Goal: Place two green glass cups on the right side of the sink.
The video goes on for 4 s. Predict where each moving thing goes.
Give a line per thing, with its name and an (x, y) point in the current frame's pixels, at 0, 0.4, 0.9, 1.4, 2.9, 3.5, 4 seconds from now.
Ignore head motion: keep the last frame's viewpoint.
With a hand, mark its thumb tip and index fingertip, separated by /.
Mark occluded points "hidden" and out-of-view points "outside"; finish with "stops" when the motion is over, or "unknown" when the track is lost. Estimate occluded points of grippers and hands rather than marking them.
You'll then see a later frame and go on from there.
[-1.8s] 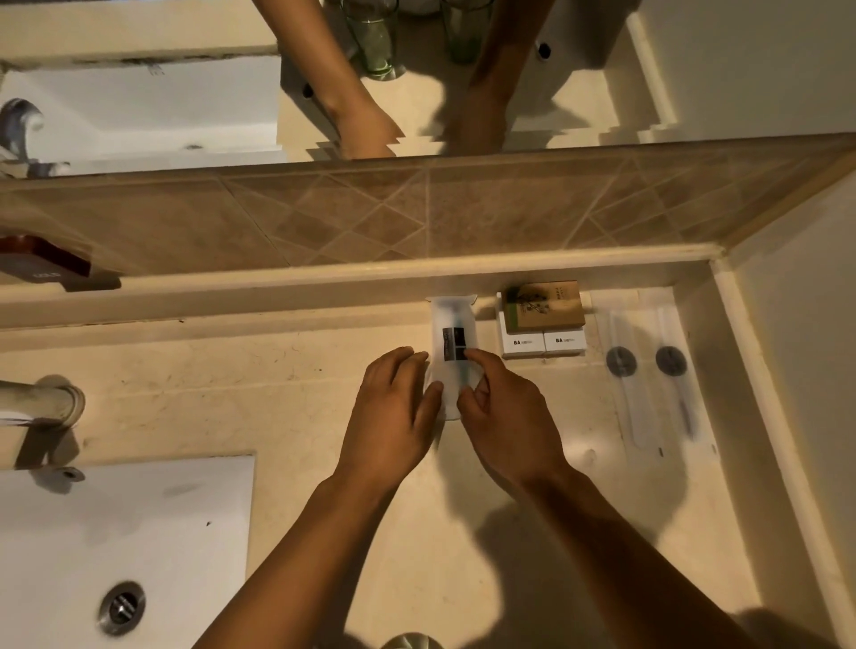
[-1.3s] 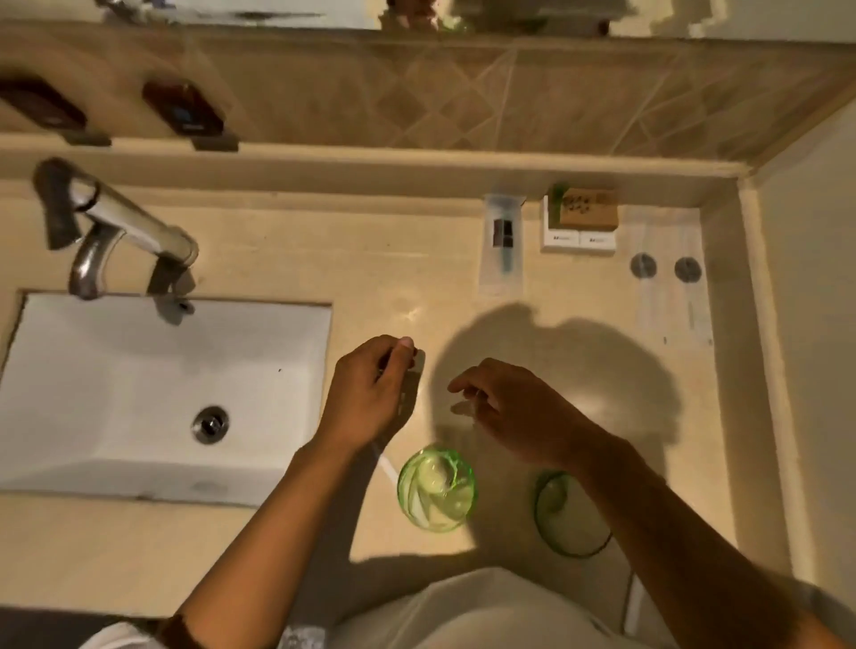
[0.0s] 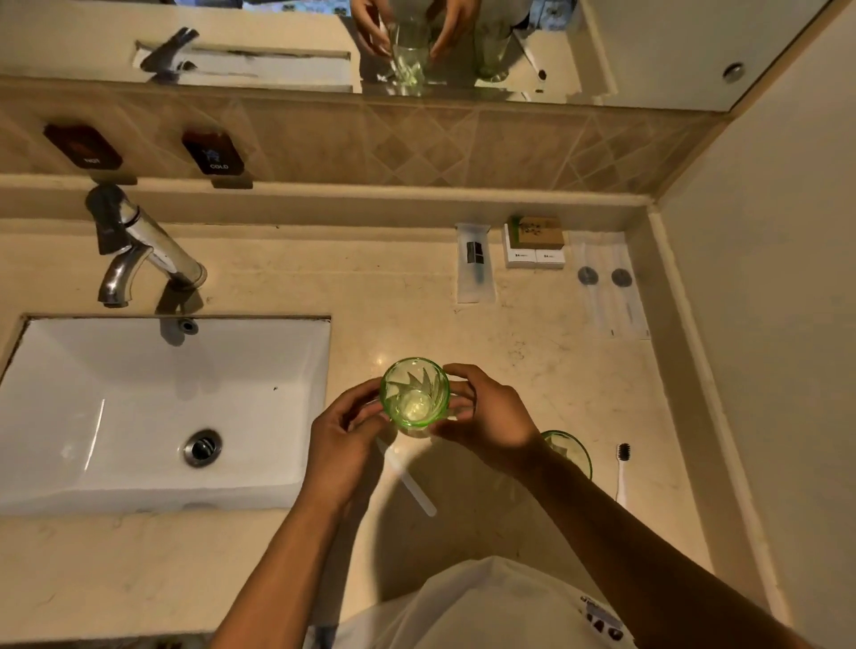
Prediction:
green glass cup: (415, 396) (416, 308) (423, 252) (430, 239) (428, 227) stops
green glass cup: (563, 458) (563, 458) (563, 458) (563, 458) (563, 458) (554, 468) (535, 449)
left hand: (387, 418)/(388, 382) (388, 312)/(387, 291) (407, 249)/(411, 222) (418, 247)/(420, 215) (429, 299)/(427, 285) (499, 483)/(518, 451) (492, 478)/(502, 434)
right hand: (429, 432)/(442, 371) (425, 327)/(441, 288) (419, 261)/(436, 229) (429, 247)/(446, 219) (491, 280)/(491, 262) (588, 500)/(572, 448) (544, 488)/(545, 432)

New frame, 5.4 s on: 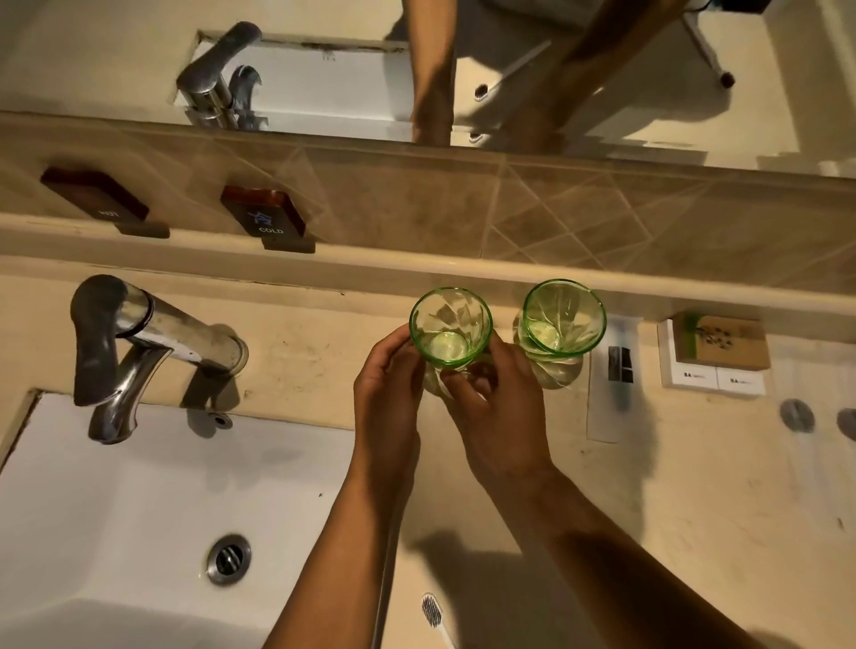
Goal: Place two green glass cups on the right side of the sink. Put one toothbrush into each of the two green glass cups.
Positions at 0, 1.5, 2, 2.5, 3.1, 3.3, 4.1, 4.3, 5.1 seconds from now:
green glass cup: (451, 331) (447, 312) stops
white toothbrush with dark bristles: outside outside outside outside (687, 640) (621, 496) (627, 285) (616, 286) (600, 288)
left hand: (411, 352)/(422, 327) (396, 558)/(405, 526) outside outside (507, 512)/(498, 475) (486, 475)/(480, 423) (476, 470)/(488, 421) stops
right hand: (446, 374)/(470, 330) (497, 579)/(496, 548) outside outside (686, 599)/(679, 612) (622, 481)/(623, 480) (631, 281)/(637, 277) (610, 287)/(615, 283) (590, 293)/(597, 293)

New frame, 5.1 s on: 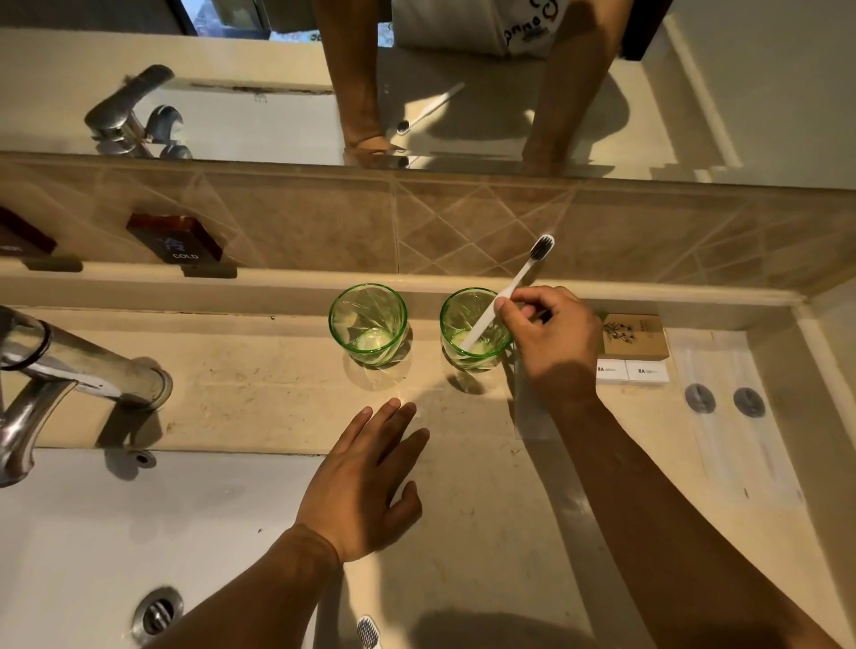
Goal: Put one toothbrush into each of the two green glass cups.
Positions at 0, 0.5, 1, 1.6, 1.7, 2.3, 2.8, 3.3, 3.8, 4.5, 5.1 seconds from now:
white toothbrush with dark bristles: (370, 637) (370, 637) (370, 637) (370, 637) (370, 637) (425, 641) (442, 323) (395, 290) (387, 292) (397, 297) (397, 297)
right hand: (499, 298)/(506, 298) (516, 291)/(515, 300) (516, 296)/(516, 301) (420, 615)/(430, 630) outside (397, 622)/(416, 626) (443, 306)/(438, 319) (393, 284)/(389, 299) (385, 275)/(384, 297) (400, 277)/(405, 318) (446, 356)/(438, 369)

